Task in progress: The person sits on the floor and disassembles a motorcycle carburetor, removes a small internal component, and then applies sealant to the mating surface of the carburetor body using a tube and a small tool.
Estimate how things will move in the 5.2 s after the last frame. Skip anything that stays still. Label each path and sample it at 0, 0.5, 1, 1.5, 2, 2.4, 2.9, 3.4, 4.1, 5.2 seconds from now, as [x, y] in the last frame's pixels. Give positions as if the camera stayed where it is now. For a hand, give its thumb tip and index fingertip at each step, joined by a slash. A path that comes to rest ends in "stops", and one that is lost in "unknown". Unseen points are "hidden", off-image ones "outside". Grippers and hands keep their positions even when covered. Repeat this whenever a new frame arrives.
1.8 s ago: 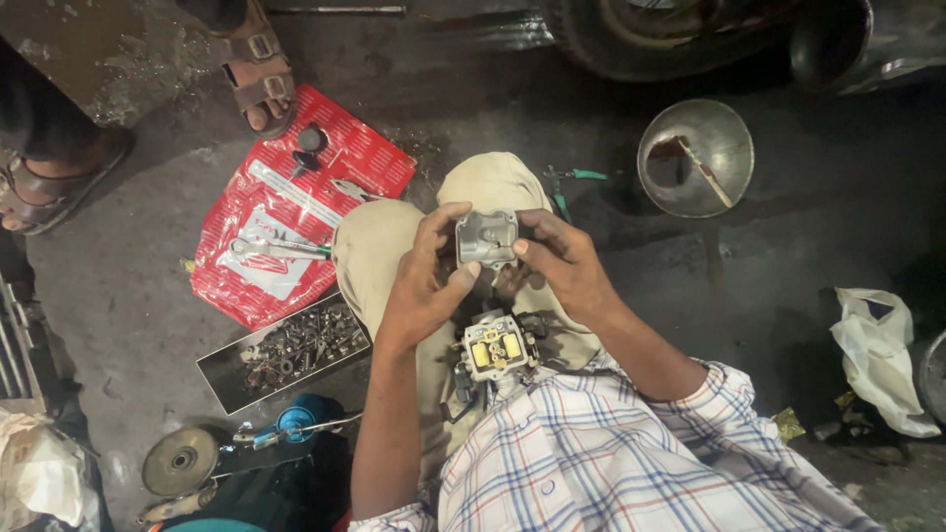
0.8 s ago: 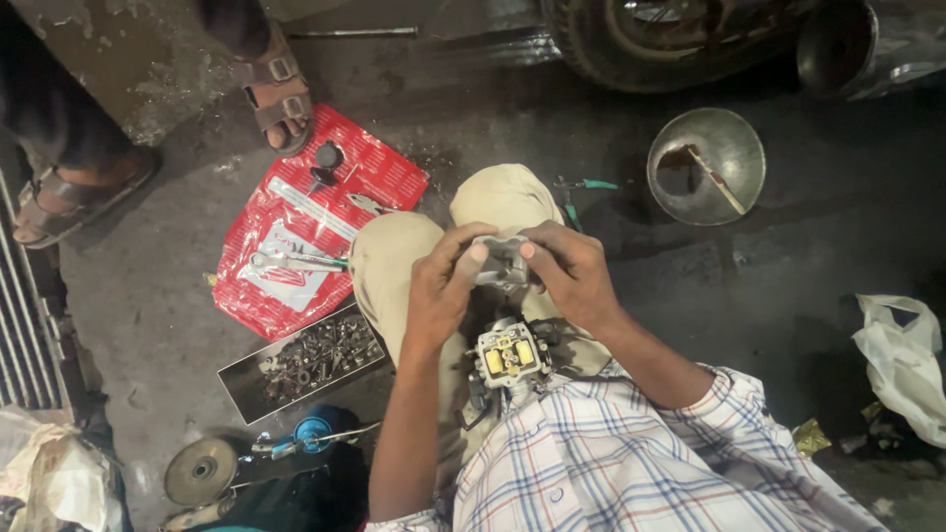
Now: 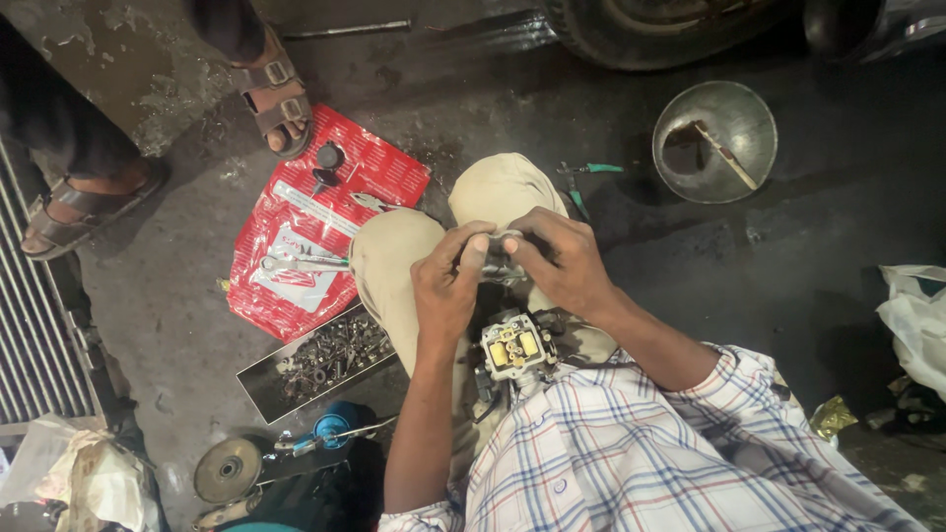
grey metal carburetor float bowl: [498, 256] [497, 255] [489, 246] [499, 240] [498, 254] [496, 255] [497, 232] [492, 232] [494, 238] [493, 242]
left hand: [482, 241]/[486, 228] [475, 254]/[488, 225] [473, 239]/[481, 220] [484, 221]/[492, 215] [474, 238]/[487, 225] [478, 236]/[485, 225] [469, 242]/[469, 219] [482, 257]/[465, 214] [467, 250]/[474, 222] [457, 248]/[477, 226]
right hand: [509, 243]/[512, 236] [512, 239]/[513, 232] [506, 230]/[512, 223] [508, 225]/[512, 217] [519, 247]/[505, 232] [517, 249]/[502, 230] [531, 224]/[518, 208] [522, 239]/[509, 211] [528, 226]/[511, 218] [523, 247]/[512, 226]

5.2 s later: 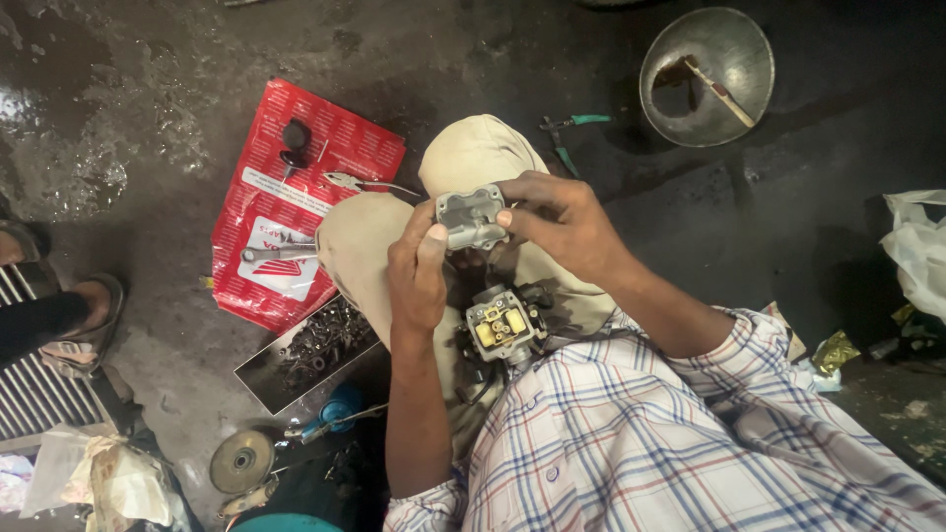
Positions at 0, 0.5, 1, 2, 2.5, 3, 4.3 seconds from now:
left hand: [436, 227]/[455, 201] [441, 234]/[458, 197] [434, 232]/[454, 197] [476, 246]/[451, 199] [477, 249]/[453, 203] [478, 250]/[454, 203] [485, 258]/[460, 210]

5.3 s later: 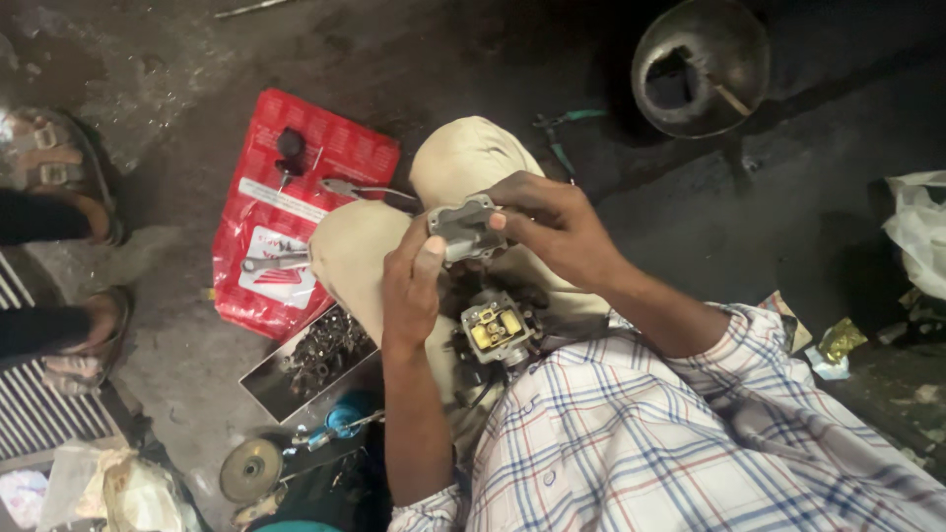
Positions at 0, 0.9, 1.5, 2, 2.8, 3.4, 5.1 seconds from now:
grey metal carburetor float bowl: [467, 229] [461, 225] [452, 233] [467, 225] [475, 217] [467, 216] [491, 204]
left hand: [435, 237]/[451, 210] [434, 240]/[436, 211] [422, 236]/[428, 216] [434, 234]/[435, 211] [448, 242]/[439, 204] [480, 249]/[442, 194] [487, 219]/[472, 199]

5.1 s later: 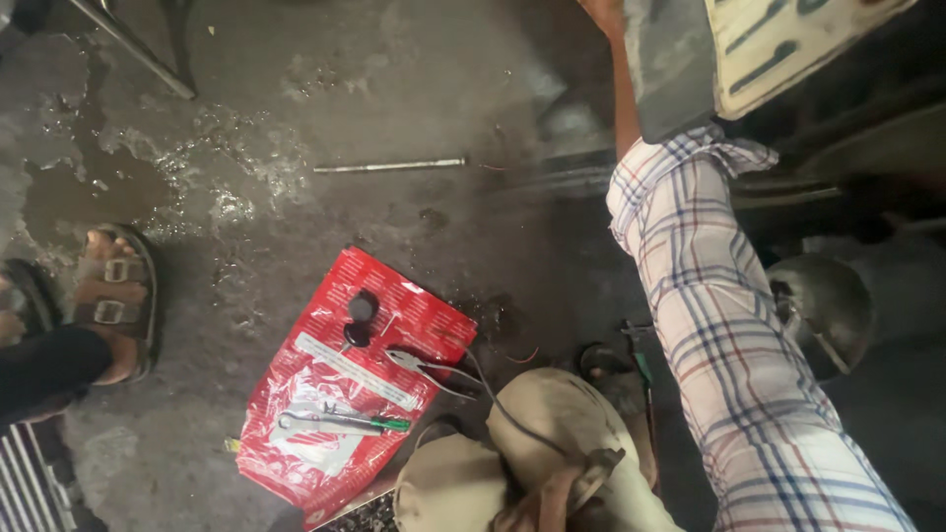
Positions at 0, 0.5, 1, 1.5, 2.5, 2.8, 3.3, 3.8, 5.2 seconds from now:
grey metal carburetor float bowl: [596, 473] [607, 478] [604, 467] [590, 465] [562, 400] [565, 417] [572, 402] [564, 367] [579, 418]
orange plastic tray with packets: hidden [540, 47] [508, 125] [488, 242] stops
left hand: [588, 489]/[573, 460] [606, 499]/[585, 460] [603, 483]/[587, 453] [591, 493]/[550, 429] [562, 449]/[537, 364] [561, 466]/[536, 381] [542, 445]/[542, 381] [527, 408]/[533, 346] [546, 442]/[542, 381]

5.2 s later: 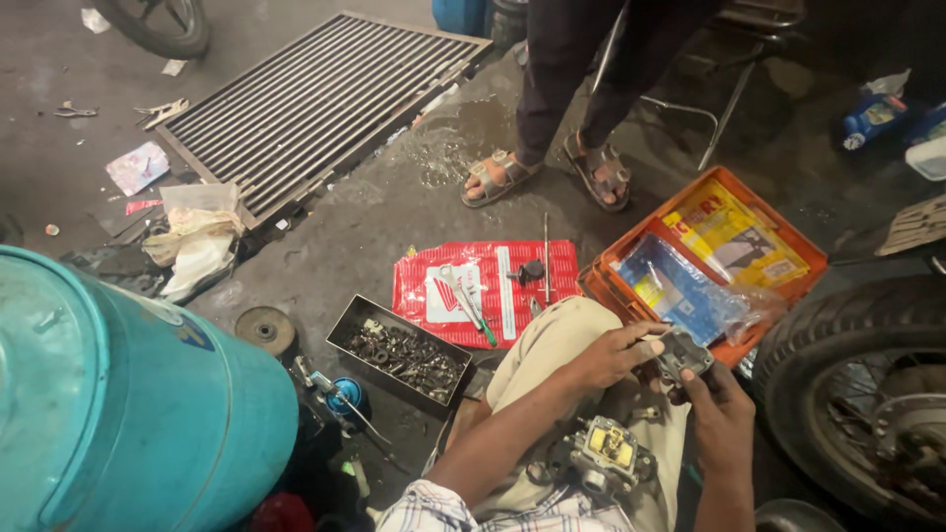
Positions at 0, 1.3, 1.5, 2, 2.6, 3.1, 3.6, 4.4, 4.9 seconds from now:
grey metal carburetor float bowl: [680, 356] [682, 352] [682, 354] [680, 342] [675, 325] [680, 331] [685, 343] [677, 364] [657, 368]
left hand: [660, 345]/[671, 333] [661, 341]/[672, 330] [659, 343]/[668, 329] [645, 346]/[661, 325] [648, 333]/[663, 326] [655, 327]/[667, 316] [661, 335]/[673, 324] [650, 366]/[664, 356] [625, 350]/[647, 351]
right hand: [686, 374]/[685, 357] [690, 370]/[688, 353] [689, 370]/[685, 356] [578, 435]/[549, 358] [571, 440]/[546, 362] [719, 348]/[724, 328] [702, 355]/[703, 341] [700, 381]/[708, 370] [677, 390]/[684, 369]

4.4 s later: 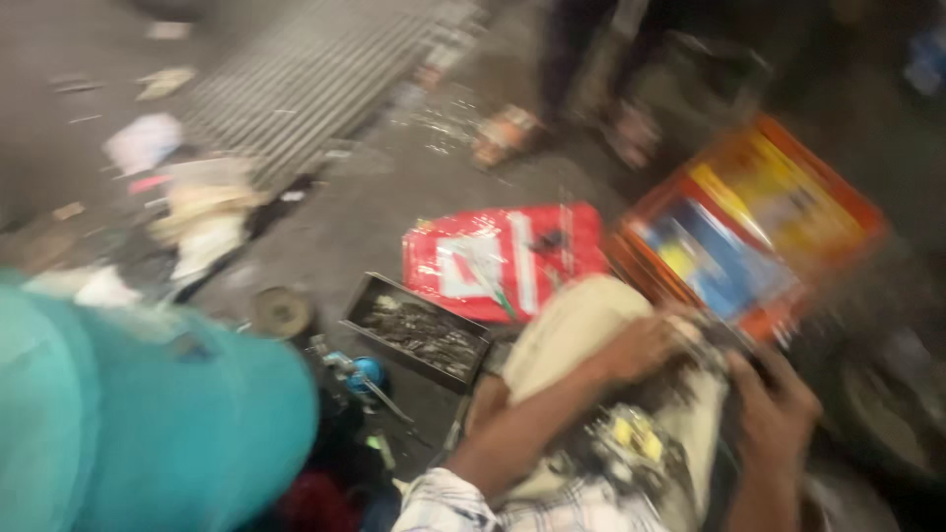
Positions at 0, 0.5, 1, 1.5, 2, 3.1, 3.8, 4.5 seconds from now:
grey metal carburetor float bowl: [712, 344] [693, 355] [688, 355] [710, 348] [718, 351] [633, 356] [608, 336] [640, 318]
left hand: [683, 346]/[698, 335] [658, 336]/[682, 334] [659, 339]/[673, 334] [682, 327]/[697, 324] [695, 336]/[699, 326] [622, 324]/[637, 336] [582, 313]/[605, 323] [617, 294]/[632, 290]
right hand: [738, 363]/[747, 350] [714, 378]/[723, 355] [707, 381]/[718, 360] [731, 372]/[741, 356] [734, 376]/[745, 357] [737, 293]/[741, 287] [622, 243]/[621, 236] [733, 288]/[757, 261]

